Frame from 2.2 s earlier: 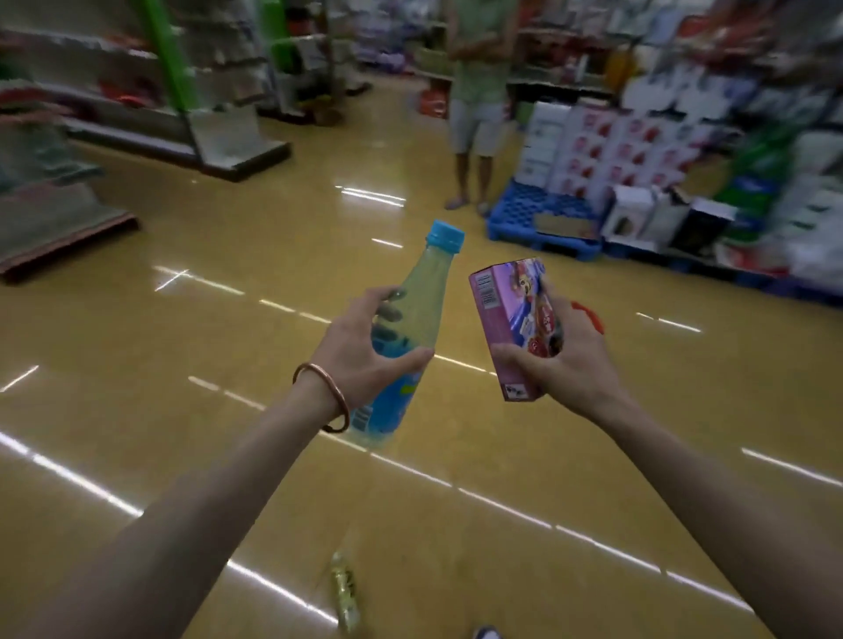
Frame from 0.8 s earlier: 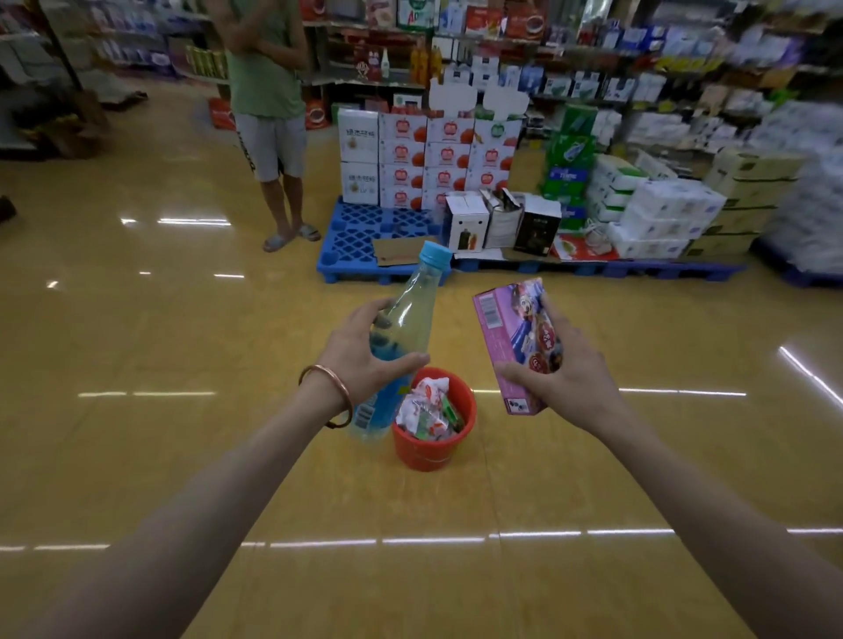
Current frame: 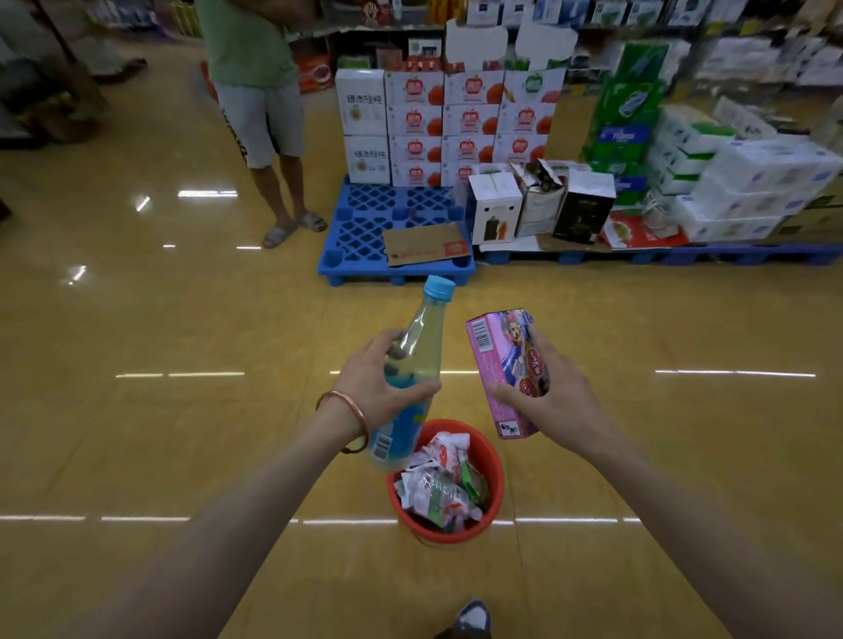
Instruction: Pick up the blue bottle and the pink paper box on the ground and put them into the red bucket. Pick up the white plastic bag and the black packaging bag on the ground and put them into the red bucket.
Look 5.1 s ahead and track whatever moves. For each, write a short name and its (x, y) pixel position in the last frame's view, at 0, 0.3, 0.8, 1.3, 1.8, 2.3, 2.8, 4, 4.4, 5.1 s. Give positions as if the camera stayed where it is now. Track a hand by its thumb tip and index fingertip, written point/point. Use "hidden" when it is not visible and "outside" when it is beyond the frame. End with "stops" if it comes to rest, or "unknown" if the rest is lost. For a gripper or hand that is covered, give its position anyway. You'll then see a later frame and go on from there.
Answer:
blue-capped plastic bottle with blue label: (410, 373) (412, 377) (418, 413) (427, 450) (439, 456) (436, 452) (448, 438) (448, 438) hidden hidden
pink paper box: (508, 372) (480, 372) (460, 418) (463, 460) (462, 461) (465, 458) (469, 464) (469, 464) hidden hidden
left hand: (440, 381)/(409, 326) (434, 377)/(407, 343) (430, 415)/(415, 394) (433, 453)/(429, 436) (442, 462)/(439, 445) (437, 455)/(432, 437) (476, 390)/(475, 375) outside unknown
right hand: (490, 384)/(535, 318) (465, 381)/(497, 338) (448, 422)/(472, 400) (460, 466)/(474, 448) (463, 466)/(469, 456) (467, 462)/(482, 451) (495, 389)/(511, 378) outside unknown

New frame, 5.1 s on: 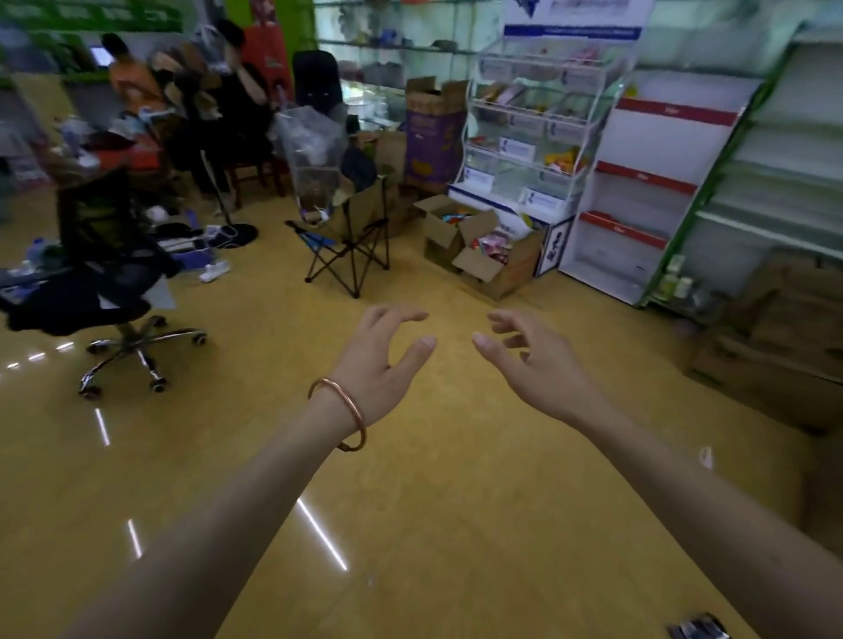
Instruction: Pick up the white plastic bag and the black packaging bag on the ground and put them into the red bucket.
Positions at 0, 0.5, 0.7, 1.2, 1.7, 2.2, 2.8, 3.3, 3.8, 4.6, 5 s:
white plastic bag with red print: (706, 457) (706, 457) (706, 457) (706, 457) (706, 457) (706, 457) (706, 457) (706, 457) (706, 457) (706, 457) (690, 486)
left hand: (434, 334)/(431, 308) (546, 277)/(549, 263) (588, 261)/(595, 248) (718, 305)/(727, 292) outside outside outside outside outside (696, 501)/(744, 512) (678, 496)/(704, 512)
right hand: (477, 330)/(484, 307) (619, 301)/(634, 296) (675, 296)/(702, 296) (831, 337)/outside outside outside outside outside outside (768, 559)/(787, 591) (752, 562)/(772, 592)

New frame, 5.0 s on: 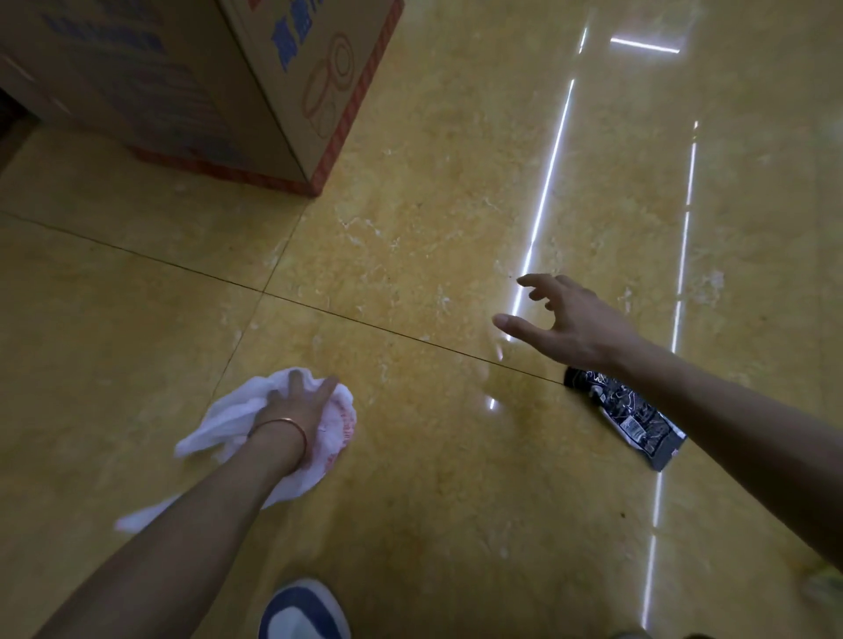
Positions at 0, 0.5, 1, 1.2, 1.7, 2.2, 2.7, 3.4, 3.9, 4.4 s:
white plastic bag with red print: (283, 435) (438, 391) (449, 410) (453, 425) (437, 440) (428, 438) (418, 412) hidden hidden hidden
black packaging bag: (628, 415) (628, 415) (631, 393) (619, 398) (599, 415) (563, 386) (573, 392) hidden hidden hidden
left hand: (312, 440)/(329, 373) (464, 340)/(473, 320) (462, 347)/(470, 341) (466, 361)/(471, 356) (450, 381)/(453, 377) (442, 388)/(441, 373) (439, 364)/(433, 339) unknown
right hand: (496, 318)/(517, 277) (544, 337)/(564, 291) (584, 418)/(634, 322) (580, 439)/(612, 342) (574, 436)/(618, 366) (544, 388)/(552, 330) (546, 403)/(564, 333) unknown

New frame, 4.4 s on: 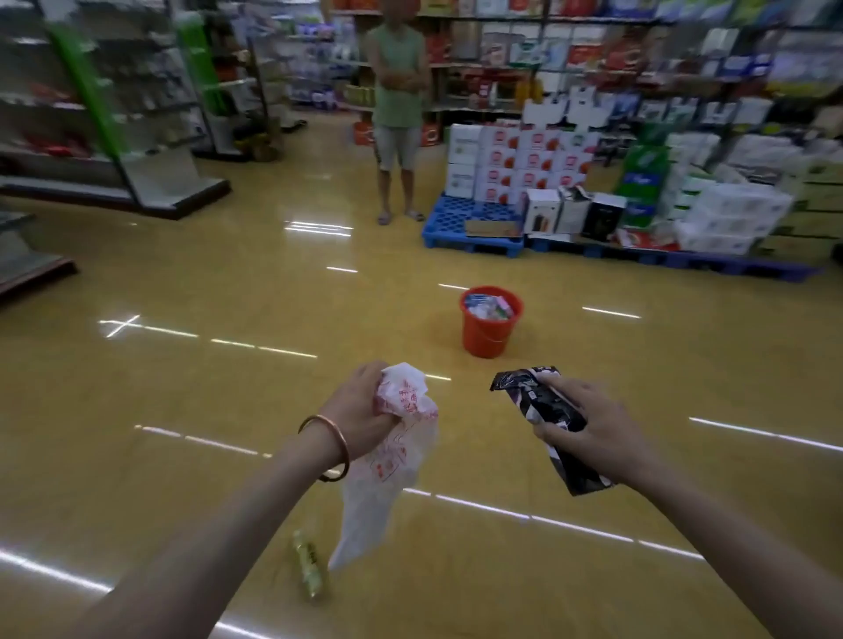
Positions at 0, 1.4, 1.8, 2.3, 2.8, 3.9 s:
white plastic bag with red print: (393, 448) (529, 206) (543, 176) (528, 187) (507, 181) (480, 268)
black packaging bag: (553, 424) (588, 204) (587, 178) (562, 181) (530, 169) (499, 258)
left hand: (403, 410)/(400, 381) (527, 189)/(532, 180) (526, 173)/(536, 167) (513, 187)/(517, 180) (495, 179)/(495, 174) (482, 272)/(478, 270)
right hand: (535, 426)/(533, 372) (578, 201)/(587, 180) (578, 178)/(585, 163) (555, 185)/(554, 173) (524, 174)/(522, 166) (496, 262)/(487, 261)

